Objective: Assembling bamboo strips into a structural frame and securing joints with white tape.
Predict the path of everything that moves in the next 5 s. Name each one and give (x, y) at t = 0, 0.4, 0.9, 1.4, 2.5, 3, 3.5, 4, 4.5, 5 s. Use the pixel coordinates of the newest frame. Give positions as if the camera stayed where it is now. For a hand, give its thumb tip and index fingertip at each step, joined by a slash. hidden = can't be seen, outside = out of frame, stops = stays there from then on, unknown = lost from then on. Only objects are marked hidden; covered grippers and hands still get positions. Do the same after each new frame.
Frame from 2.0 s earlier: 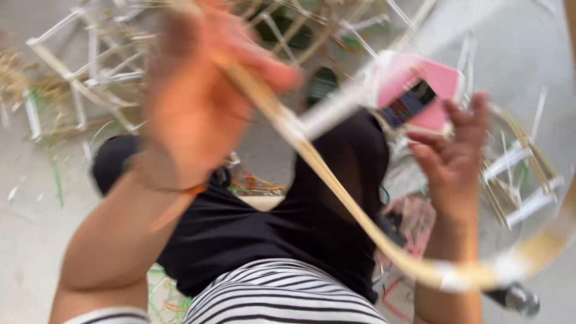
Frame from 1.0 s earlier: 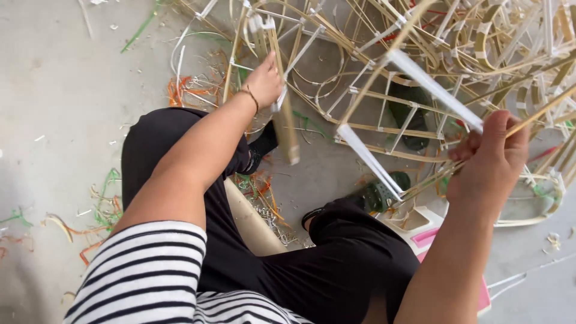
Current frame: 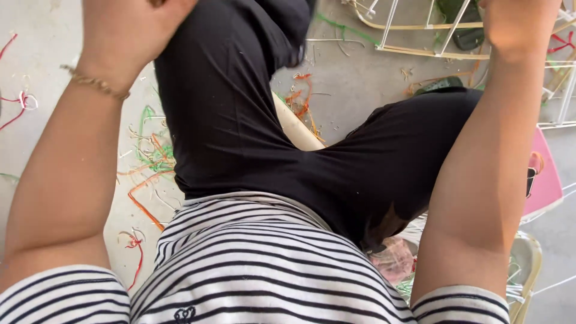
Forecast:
bundle of arched bamboo frames: outside outside outside outside hidden outside (243, 4) stops
bundle of arched bamboo frames: outside outside (165, 14) (107, 25) outside hidden hidden hidden hidden hidden
thin white tape strip: hidden hidden hidden hidden (119, 56) (139, 68) (133, 52) outside outside outside
right hand: (479, 7)/(480, 8) outside outside outside unknown

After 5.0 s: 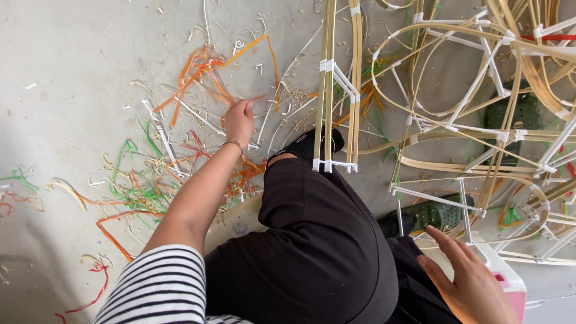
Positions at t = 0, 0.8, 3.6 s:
left hand: (252, 103)/(251, 103) (288, 129)/(283, 122) (346, 36)/(350, 38)
right hand: (419, 258)/(432, 227) (418, 259)/(433, 230) outside

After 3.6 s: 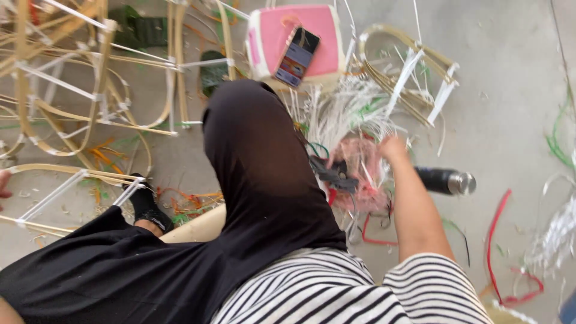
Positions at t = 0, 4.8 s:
bundle of arched bamboo frames: (405, 76) (379, 93)
right hand: (379, 146)/(382, 145) (355, 114)/(356, 110)

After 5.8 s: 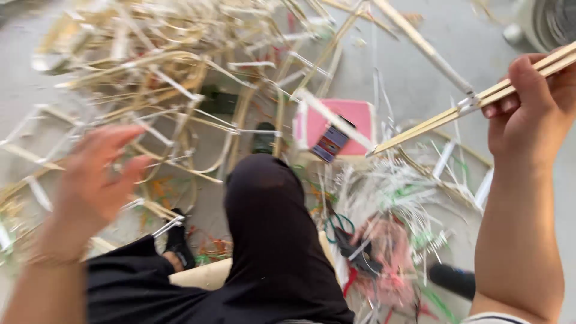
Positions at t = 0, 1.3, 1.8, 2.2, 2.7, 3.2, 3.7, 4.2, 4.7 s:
green-handled scissors: (335, 221) (335, 221) (335, 221) hidden hidden hidden (359, 164) (217, 169) (185, 210)
bundle of arched bamboo frames: (432, 81) (170, 229) (162, 192) (156, 164) (149, 133) (145, 138) (141, 172) (116, 183) (135, 172)
orange ribbon scrap: hidden hidden hidden hidden hidden hidden (336, 93) (130, 274) (134, 280)
left hand: (141, 160)/(132, 129) (169, 274)/(152, 281) unknown

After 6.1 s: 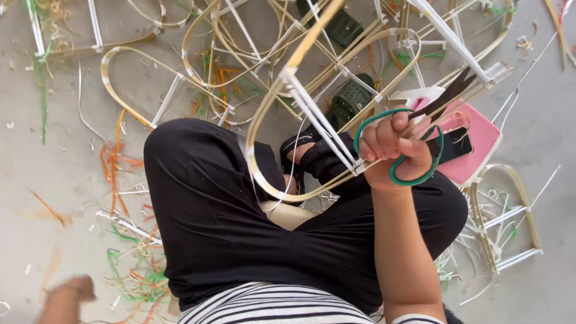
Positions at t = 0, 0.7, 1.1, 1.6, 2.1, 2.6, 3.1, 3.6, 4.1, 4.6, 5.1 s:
green-handled scissors: (416, 126) (423, 138) (413, 142) (394, 134) (375, 200) (344, 232) (336, 232) (338, 232) (334, 226) (346, 214) (372, 178)
bundle of arched bamboo frames: (360, 90) (370, 110) (352, 119) (331, 116) (306, 131) (319, 126) (341, 131) (325, 132) (324, 134) (320, 126) (303, 117)
left hand: (96, 251)/(94, 253) (316, 146)/(320, 132) (307, 155)/(307, 148) (356, 202)/(351, 168) (312, 123)/(325, 134) (322, 140)/(333, 138) (324, 158)/(320, 170) (314, 145)/(317, 162) (311, 150)/(314, 167) (314, 141)/(315, 152) (342, 164)/(334, 156)
right hand: (406, 140)/(402, 128) (412, 158)/(405, 146) (398, 158)/(392, 145) (382, 147)/(371, 134) (392, 212)/(351, 193) (369, 236)/(331, 258) (359, 240)/(323, 252) (368, 234)/(334, 261) (350, 227)/(332, 249) (360, 221)/(337, 242) (338, 187)/(353, 182)

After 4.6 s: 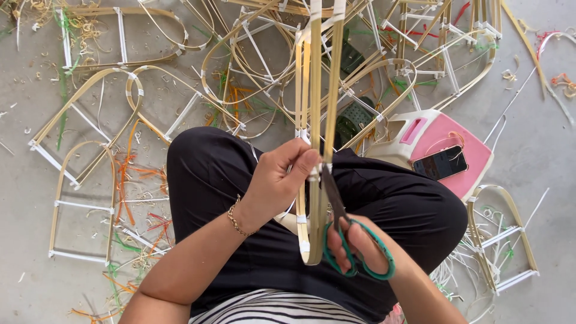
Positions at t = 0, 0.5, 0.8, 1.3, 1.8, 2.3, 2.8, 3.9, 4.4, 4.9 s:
green-handled scissors: (344, 223) (367, 191) (422, 178) (425, 184) (374, 204) (335, 211) (332, 215) (373, 183) (344, 138) (340, 134)
bundle of arched bamboo frames: (319, 140) (303, 132) (341, 125) (361, 132) (309, 112) (338, 124) (332, 124) (304, 128) (222, 120) (212, 228)
left hand: (314, 153)/(314, 164) (339, 176)/(332, 169) (246, 116)/(231, 94) (289, 126)/(310, 141) (306, 140)/(314, 142) (318, 173)/(327, 169) (315, 176)/(324, 172) (296, 166)/(302, 166) (127, 125)/(162, 124) (202, 187)/(194, 171)
right hand: (357, 228)/(335, 252) (335, 199)/(350, 194) (396, 184)/(397, 177) (411, 186)/(404, 182) (402, 206)/(347, 216) (356, 208)/(317, 229) (348, 213)/(326, 233) (387, 195)/(350, 194) (342, 133)/(355, 130) (345, 134)/(359, 126)

